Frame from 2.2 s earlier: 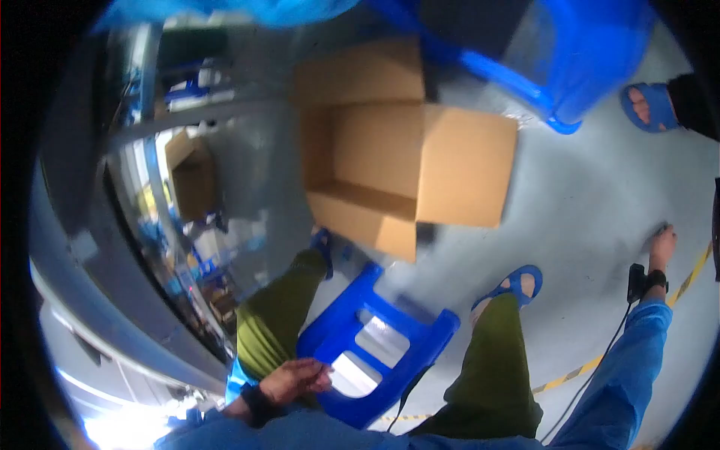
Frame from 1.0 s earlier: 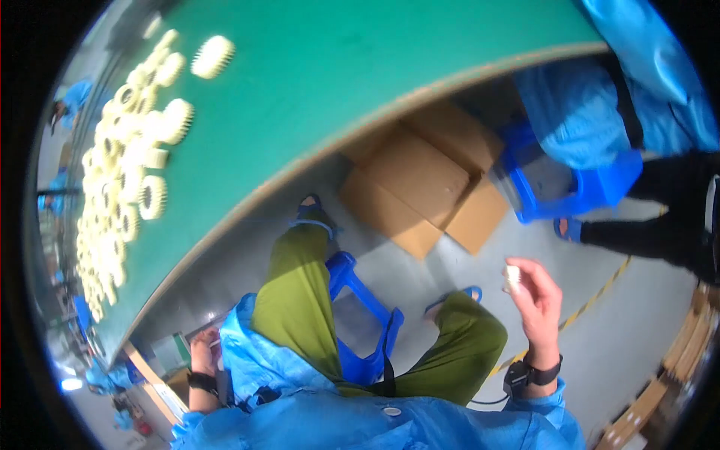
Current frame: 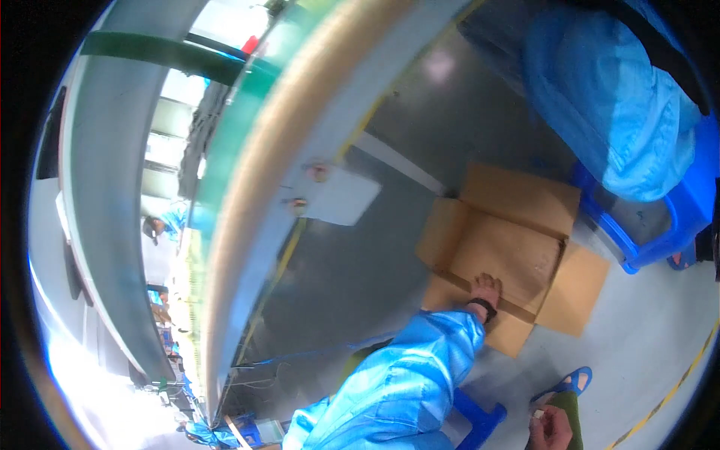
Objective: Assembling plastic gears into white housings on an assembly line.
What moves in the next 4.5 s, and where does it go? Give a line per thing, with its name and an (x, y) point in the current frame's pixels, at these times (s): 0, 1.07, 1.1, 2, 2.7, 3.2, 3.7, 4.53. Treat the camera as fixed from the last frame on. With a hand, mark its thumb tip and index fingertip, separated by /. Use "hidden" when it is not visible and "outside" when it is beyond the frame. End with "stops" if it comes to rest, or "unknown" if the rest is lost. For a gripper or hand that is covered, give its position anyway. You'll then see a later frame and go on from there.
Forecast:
open empty cardboard box: (509, 259) (465, 283) (461, 277) (344, 268) (367, 239) hidden hidden hidden
blue plastic stool: (475, 422) (475, 422) (475, 422) (475, 422) (475, 422) (475, 422) (475, 422) (394, 441)
cream plastic gear: (538, 414) (528, 410) (527, 409) (514, 403) (522, 399) (557, 426) (644, 439) hidden
left hand: (494, 299)/(495, 279) (429, 350)/(429, 344) (427, 345)/(426, 340) (335, 313)/(331, 307) (473, 357)/(478, 333) outside/(437, 436) (226, 443)/(233, 437) (399, 442)/(358, 447)
right hand: (535, 422)/(542, 409) (519, 418)/(530, 408) (519, 417)/(530, 408) (507, 411)/(518, 400) (517, 405)/(522, 396) (564, 418)/(556, 411) (646, 434)/(634, 431) (551, 394)/(548, 380)

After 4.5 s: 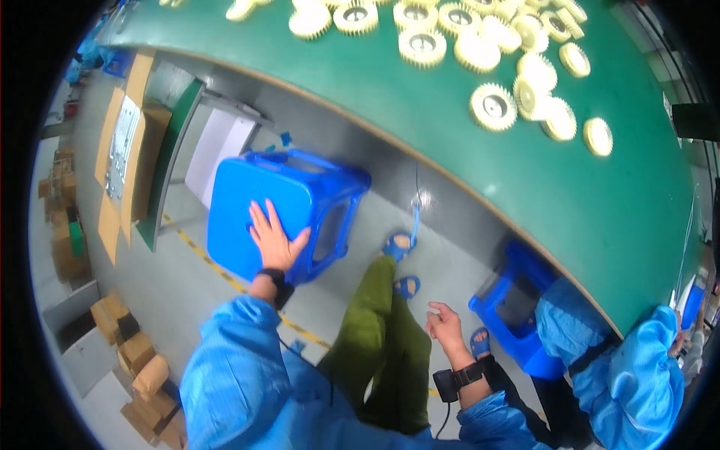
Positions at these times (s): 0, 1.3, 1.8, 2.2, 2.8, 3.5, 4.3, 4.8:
blue plastic stool: (281, 214) (275, 203) hidden hidden hidden outside hidden hidden
white housing with wire: hidden hidden hidden hidden hidden outside (632, 163) (643, 134)
left hand: (306, 231)/(265, 202) (258, 205)/(264, 204) (217, 60)/(231, 51) (219, 47)/(234, 34) (209, 55)/(215, 43) outside outside unknown

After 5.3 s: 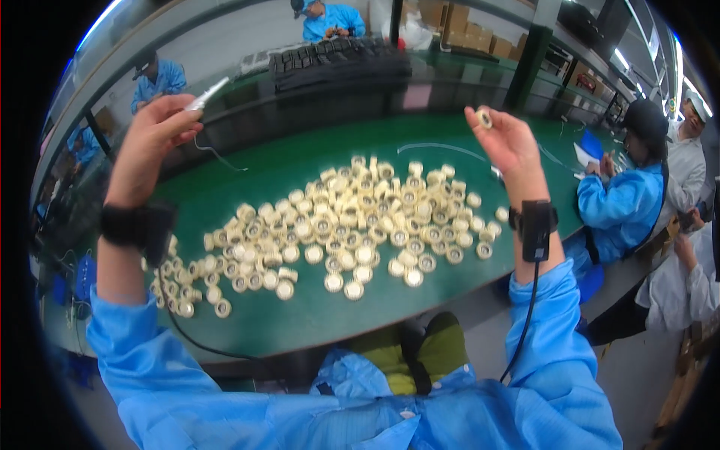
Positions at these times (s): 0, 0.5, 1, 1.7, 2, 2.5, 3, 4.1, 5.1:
cream plastic gear: (484, 117) (511, 248) (496, 158) (423, 73) (424, 72) (454, 193) (445, 261) (414, 269) hidden
white housing with wire: (206, 97) (405, 336) (423, 260) (397, 251) (399, 255) (410, 256) (429, 279) (434, 274) (235, 97)
left hand: (192, 109)/(198, 99) (410, 369)/(406, 310) (426, 280)/(414, 235) (386, 261)/(388, 232) (397, 273)/(395, 243) (413, 277)/(405, 238) (434, 297)/(424, 255) (424, 295)/(421, 240) (227, 103)/(231, 99)
right hand: (493, 108)/(485, 107) (509, 249)/(503, 229) (498, 156)/(490, 144) (433, 62)/(420, 72) (420, 56)/(423, 62) (467, 212)/(454, 185) (457, 282)/(445, 252) (443, 302)/(426, 259) (508, 191)/(516, 165)

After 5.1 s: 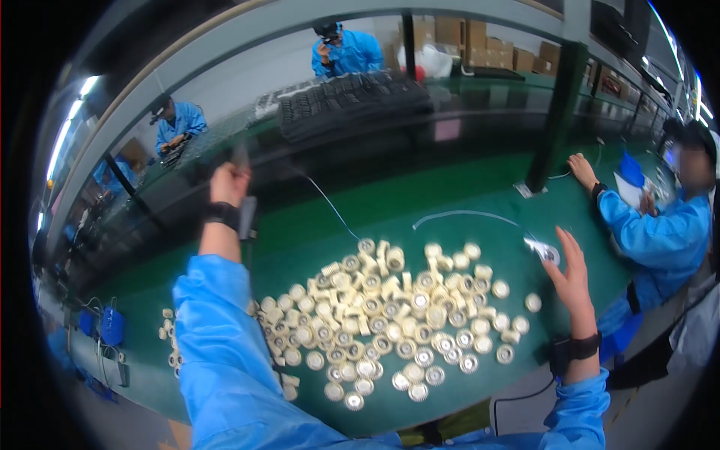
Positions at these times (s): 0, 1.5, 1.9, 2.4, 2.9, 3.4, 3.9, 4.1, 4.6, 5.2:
white housing with wire: (544, 251) (406, 384) (411, 355) (417, 364) (449, 361) (450, 374) (449, 384) (449, 390) (443, 402) (430, 413)
white housing with wire: (241, 157) (323, 275) stops
cream plastic gear: hidden hidden (548, 359) (563, 319) (475, 422) (431, 442) (429, 443) (429, 445) (422, 447) outside
left hand: (233, 165)/(237, 160) (424, 416)/(427, 346) (405, 387)/(410, 323) (406, 379)/(428, 348) (431, 374)/(458, 349) (441, 388)/(457, 374) (443, 393)/(457, 382) (446, 393)/(455, 390) (448, 398)/(455, 396) (441, 397)/(452, 398)
right hand: (548, 265)/(559, 232) (415, 435)/(439, 395) (540, 312)/(536, 287) (573, 293)/(554, 281) (507, 379)/(501, 340) (468, 409)/(466, 373) (467, 413)/(466, 382) (470, 414)/(468, 382) (470, 416)/(466, 385) (460, 421)/(461, 393)

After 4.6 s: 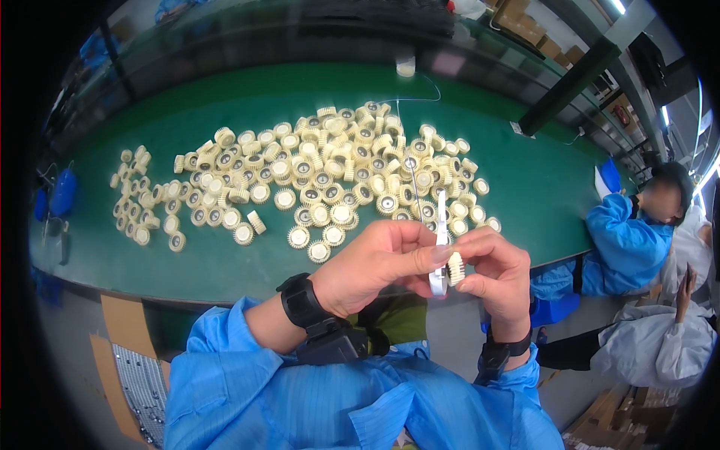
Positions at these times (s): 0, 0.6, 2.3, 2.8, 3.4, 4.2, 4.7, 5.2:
white housing with wire: (440, 253) (418, 261) (319, 25) stops
cream plastic gear: (454, 268) (429, 276) (321, 29) stops
cream plastic gear: hidden hidden hidden (331, 96) (369, 93) (326, 96) (291, 100) (291, 100)
left hand: (447, 248)/(444, 258) (437, 248)/(439, 261) (378, 106)/(375, 104) (288, 22)/(279, 21) (359, 96)/(370, 81) (293, 108)/(290, 102) (297, 324)/(309, 303) (271, 288)/(269, 303)
right hand: (454, 289)/(455, 250) (440, 294)/(449, 258) (497, 192)/(492, 187) (497, 198)/(492, 191) (496, 195)/(491, 192) (494, 192)/(489, 186) (554, 109)/(532, 104) (520, 77)/(498, 87)

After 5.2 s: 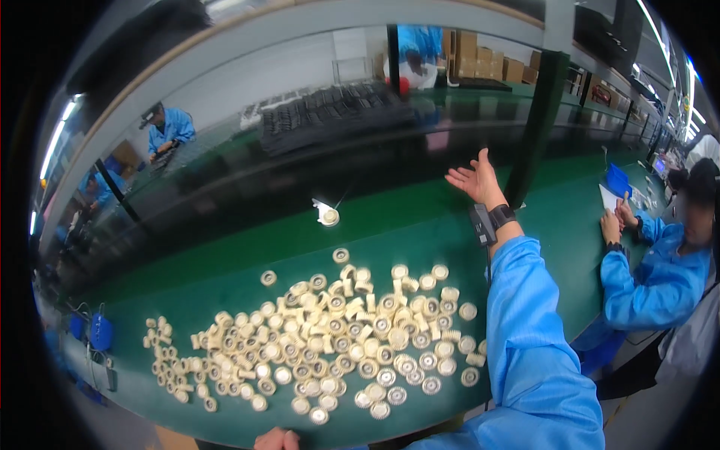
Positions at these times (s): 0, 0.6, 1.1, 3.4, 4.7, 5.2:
cream plastic gear: hidden (346, 166) (282, 177) hidden hidden hidden
left hand: (290, 433)/(292, 443) (292, 420)/(289, 434) (305, 434)/(303, 441) outside outside outside
right hand: (482, 145)/(469, 162) (397, 167)/(398, 144) (294, 196)/(284, 180) unknown

